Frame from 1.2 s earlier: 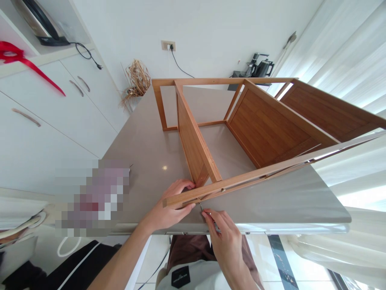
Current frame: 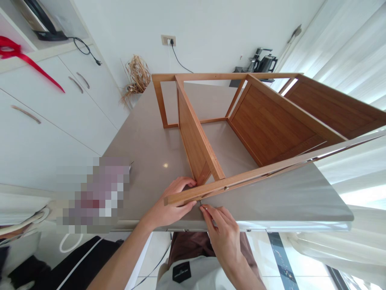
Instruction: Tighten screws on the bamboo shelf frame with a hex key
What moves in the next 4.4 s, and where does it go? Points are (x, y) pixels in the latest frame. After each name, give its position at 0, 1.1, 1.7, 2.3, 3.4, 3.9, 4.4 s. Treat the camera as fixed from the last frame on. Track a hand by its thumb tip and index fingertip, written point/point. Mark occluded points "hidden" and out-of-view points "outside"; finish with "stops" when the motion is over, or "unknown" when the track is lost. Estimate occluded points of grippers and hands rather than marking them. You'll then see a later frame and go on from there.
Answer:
small metal hex key: (201, 205) (204, 205) (205, 206) (204, 205) (211, 211) stops
right hand: (206, 212)/(202, 209) (211, 207)/(212, 202) (211, 205)/(216, 208) (215, 208)/(209, 207) (221, 210)/(214, 214) (218, 208)/(216, 206) (217, 209)/(221, 199)

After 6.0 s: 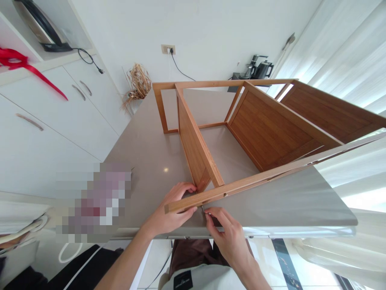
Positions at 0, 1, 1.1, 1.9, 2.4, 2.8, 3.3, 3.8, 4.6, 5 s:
small metal hex key: (203, 212) (203, 211) (203, 211) (203, 209) (206, 211) (205, 211) (205, 210) (214, 213) (210, 216) (205, 212)
right hand: (210, 217)/(206, 215) (209, 219)/(203, 217) (209, 219)/(203, 216) (211, 218)/(204, 210) (215, 211)/(215, 206) (213, 213)/(208, 208) (214, 213)/(206, 212) (221, 223)/(212, 220) (217, 220)/(210, 217) (211, 217)/(206, 217)

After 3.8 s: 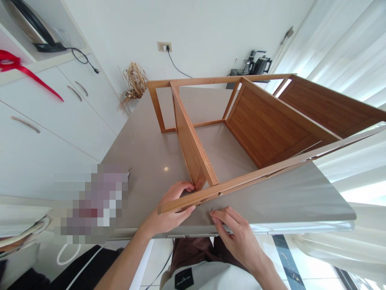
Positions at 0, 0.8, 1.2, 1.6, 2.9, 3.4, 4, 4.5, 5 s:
small metal hex key: (212, 212) (209, 215) (203, 211) (201, 210) (203, 208) (204, 209) (203, 209) (207, 216) (206, 214)
right hand: (219, 221)/(210, 218) (215, 218)/(208, 215) (209, 216)/(204, 215) (208, 215)/(202, 215) (210, 215)/(204, 209) (210, 211)/(209, 209) (213, 211)/(204, 211) (218, 223)/(205, 220) (213, 219)/(205, 213)

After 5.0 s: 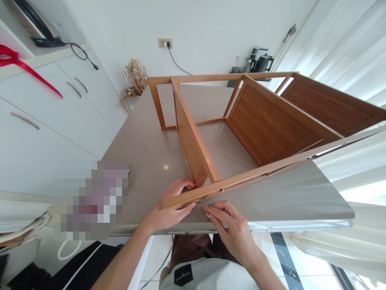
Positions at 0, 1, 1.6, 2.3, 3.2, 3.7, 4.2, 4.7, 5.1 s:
small metal hex key: (206, 211) (202, 205) (202, 205) (203, 206) (209, 206) (214, 217) (208, 210) (202, 206) (202, 205)
right hand: (213, 216)/(205, 211) (206, 211)/(202, 213) (206, 210)/(204, 207) (207, 207)/(210, 207) (215, 214)/(208, 214) (221, 214)/(211, 205) (211, 212)/(207, 213) (206, 211)/(203, 213) (206, 210)/(203, 213)

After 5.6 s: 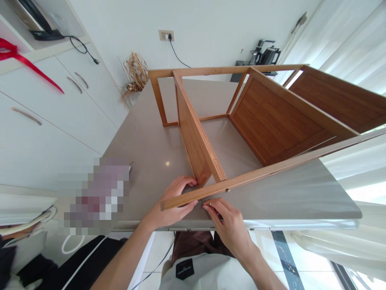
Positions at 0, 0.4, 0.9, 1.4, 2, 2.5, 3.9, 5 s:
small metal hex key: (204, 202) (204, 203) (205, 203) (206, 203) (209, 206) (217, 203) (204, 203) (206, 203)
right hand: (208, 207)/(205, 210) (209, 208)/(205, 207) (211, 206)/(212, 202) (215, 205)/(208, 205) (223, 214)/(210, 211) (220, 215)/(211, 207) (209, 208)/(203, 208) (212, 204)/(213, 201)

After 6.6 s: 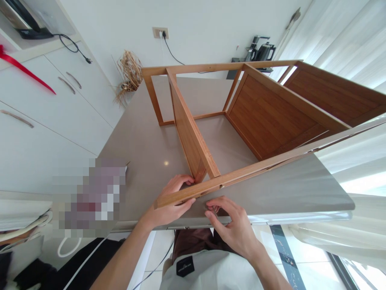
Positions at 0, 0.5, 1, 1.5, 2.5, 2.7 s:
small metal hex key: (209, 209) (206, 204) (202, 200) stops
right hand: (210, 212)/(208, 208) (212, 208)/(207, 207) (207, 206)/(203, 208) (205, 203)/(204, 207) (211, 203)/(208, 199) (211, 203)/(207, 198)

